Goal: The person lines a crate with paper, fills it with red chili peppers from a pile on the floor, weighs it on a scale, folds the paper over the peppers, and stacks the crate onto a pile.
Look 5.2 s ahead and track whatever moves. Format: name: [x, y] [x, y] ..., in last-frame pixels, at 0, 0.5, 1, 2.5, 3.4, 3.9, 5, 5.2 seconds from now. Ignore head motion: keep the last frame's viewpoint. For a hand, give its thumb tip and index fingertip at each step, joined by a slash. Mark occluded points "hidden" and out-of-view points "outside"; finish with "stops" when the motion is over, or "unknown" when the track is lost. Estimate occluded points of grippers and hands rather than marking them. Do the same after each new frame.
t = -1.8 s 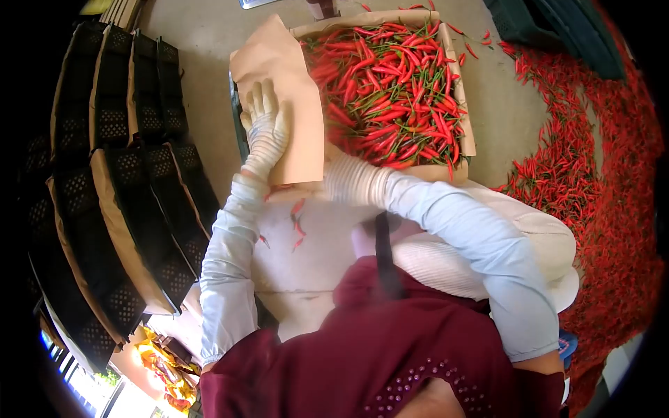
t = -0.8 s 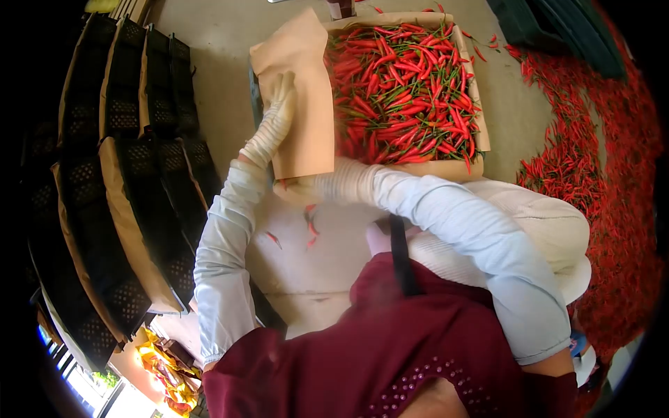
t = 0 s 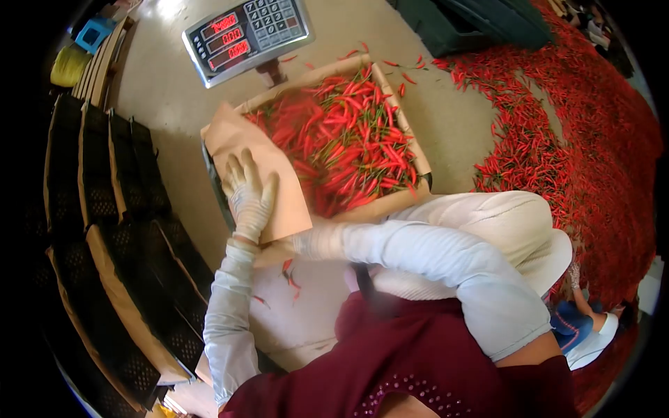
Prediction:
brown paper liner: [267, 183] [270, 177] [415, 110] [308, 143] [296, 145] [288, 160] [305, 176] [308, 175]
left hand: [273, 184]/[244, 159] [268, 156]/[246, 132] [274, 148]/[259, 130] [282, 169]/[280, 146] [285, 167]/[280, 147] [285, 166]/[279, 146] [231, 213]/[211, 197] [234, 206]/[230, 182]
right hand: [295, 250]/[287, 245] [410, 197]/[411, 193] [386, 141]/[383, 116] [350, 67]/[349, 70] [345, 17]/[330, 34] [347, 113]/[337, 110] [264, 219]/[257, 218] [320, 245]/[315, 237]

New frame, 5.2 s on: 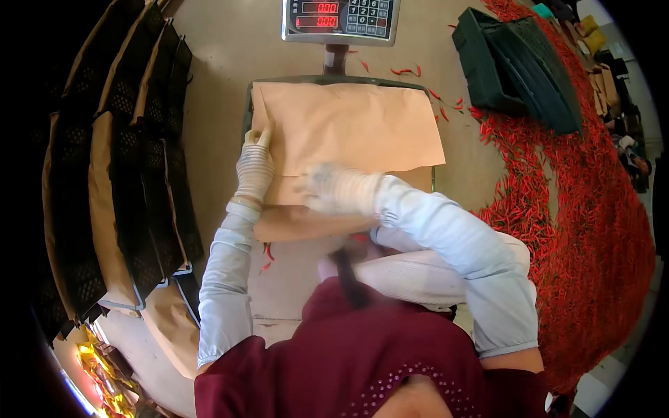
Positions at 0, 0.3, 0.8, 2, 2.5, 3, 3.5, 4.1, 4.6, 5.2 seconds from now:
brown paper liner: [345, 148] [346, 152] [349, 165] [339, 140] [343, 139] [343, 139] [343, 139] [336, 189] [334, 181] [335, 164]
left hand: [259, 149]/[267, 124] [255, 155]/[255, 142] [249, 165]/[256, 153] [248, 154]/[245, 151] [252, 148]/[219, 126] [251, 153]/[219, 131] [251, 151]/[224, 130] [258, 291]/[271, 289] [276, 263]/[289, 251] [274, 244]/[287, 232]
right hand: [334, 212]/[329, 205] [436, 231]/[436, 212] [433, 240]/[411, 226] [438, 110]/[417, 117] [473, 126]/[469, 119] [473, 128]/[471, 121] [463, 130]/[468, 121] [447, 131]/[431, 115] [367, 195]/[365, 181] [347, 172]/[329, 157]

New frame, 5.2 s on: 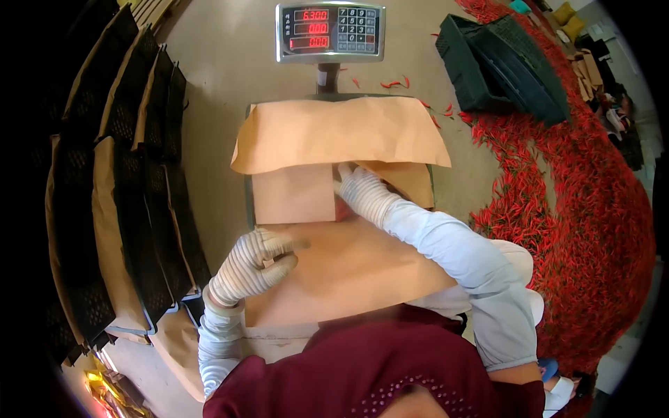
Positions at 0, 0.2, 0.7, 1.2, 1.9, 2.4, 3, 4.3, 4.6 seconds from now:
brown paper liner: [337, 193] [334, 188] [331, 192] [331, 193] [348, 204] [333, 202] [332, 204] [357, 191] [357, 191]
small handful of red chili peppers: hidden hidden [362, 180] [401, 211] [361, 224] [356, 212] [349, 196] [414, 224] [527, 207]
left hand: [289, 270]/[300, 258] [292, 265]/[303, 253] [300, 262]/[311, 250] [301, 258]/[312, 247] [301, 262]/[316, 252] [303, 258]/[316, 248] [297, 259]/[311, 250] [407, 247]/[417, 214] [414, 271]/[430, 247]
right hand: [349, 200]/[331, 187] [348, 206]/[336, 189] [377, 192]/[376, 194] [435, 207]/[431, 205] [386, 224]/[380, 217] [351, 206]/[345, 196] [367, 201]/[370, 196] [411, 239]/[408, 229] [529, 214]/[526, 213]

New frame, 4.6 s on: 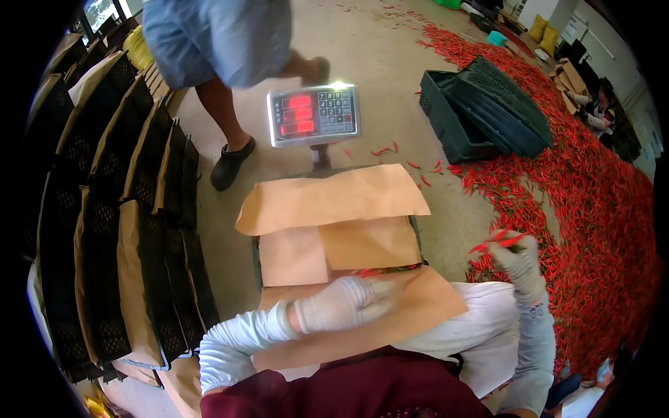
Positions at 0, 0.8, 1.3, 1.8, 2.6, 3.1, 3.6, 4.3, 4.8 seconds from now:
brown paper liner: [340, 246] [364, 258] [348, 252] [343, 241] [340, 247] [336, 247] [336, 239] [338, 225] [334, 224]
left hand: [385, 309]/[400, 288] [345, 295]/[348, 287] [336, 301]/[338, 294] [332, 311]/[337, 303] [323, 369]/[356, 339] [330, 352]/[354, 327] [318, 310]/[322, 305] [306, 210]/[315, 206] [268, 226]/[265, 223]
right hand: [502, 246]/[500, 246] [419, 278]/[413, 273] [363, 274]/[363, 267] [388, 282]/[389, 277] [491, 241]/[499, 214] [392, 243]/[385, 222] [370, 236]/[370, 233] [400, 214]/[401, 202] [396, 206]/[400, 202]

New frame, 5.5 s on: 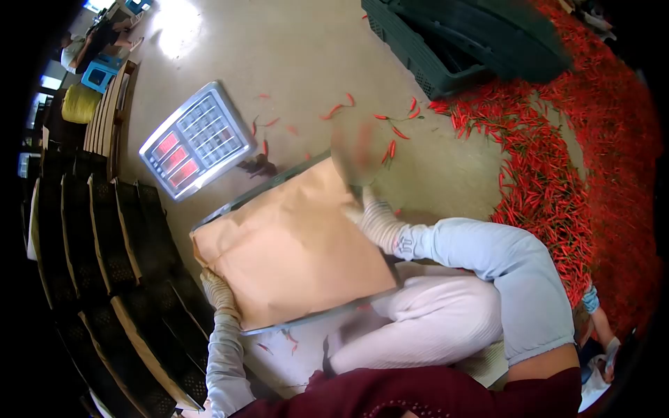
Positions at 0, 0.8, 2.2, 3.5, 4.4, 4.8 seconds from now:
dark green plastic crate of chili peppers: [293, 246] [300, 247] hidden hidden outside outside
brown paper liner: [293, 246] [297, 252] hidden hidden outside outside
right hand: [338, 213]/[356, 201] [359, 196]/[372, 192] unknown

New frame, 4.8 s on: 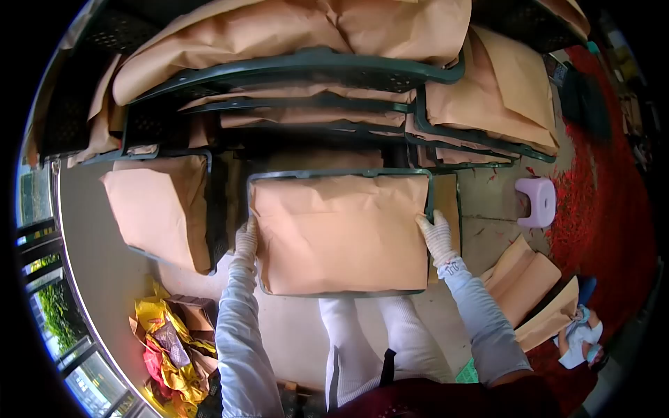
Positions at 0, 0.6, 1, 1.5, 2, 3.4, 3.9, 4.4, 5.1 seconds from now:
dark green plastic crate of chili peppers: [341, 233] [331, 188] [340, 197] [340, 197] [340, 197] [340, 197] [340, 197] hidden hidden
brown paper liner: [341, 233] [331, 188] [342, 194] [342, 194] [342, 194] [342, 194] [342, 194] hidden hidden
left hand: [247, 212]/[247, 216] [260, 170]/[258, 170] [262, 221]/[253, 209] [287, 288]/[285, 293] [382, 332]/[380, 330] [533, 243]/[527, 244] [572, 211]/[569, 211] [580, 168]/[576, 169] [543, 175]/[538, 176]
right hand: [414, 212]/[421, 212] [385, 174]/[398, 172] [434, 264]/[445, 259] [414, 399]/[411, 396] [471, 393]/[468, 389] [573, 303]/[569, 302] [605, 243]/[601, 244] [603, 233]/[600, 235] [579, 210]/[575, 211]

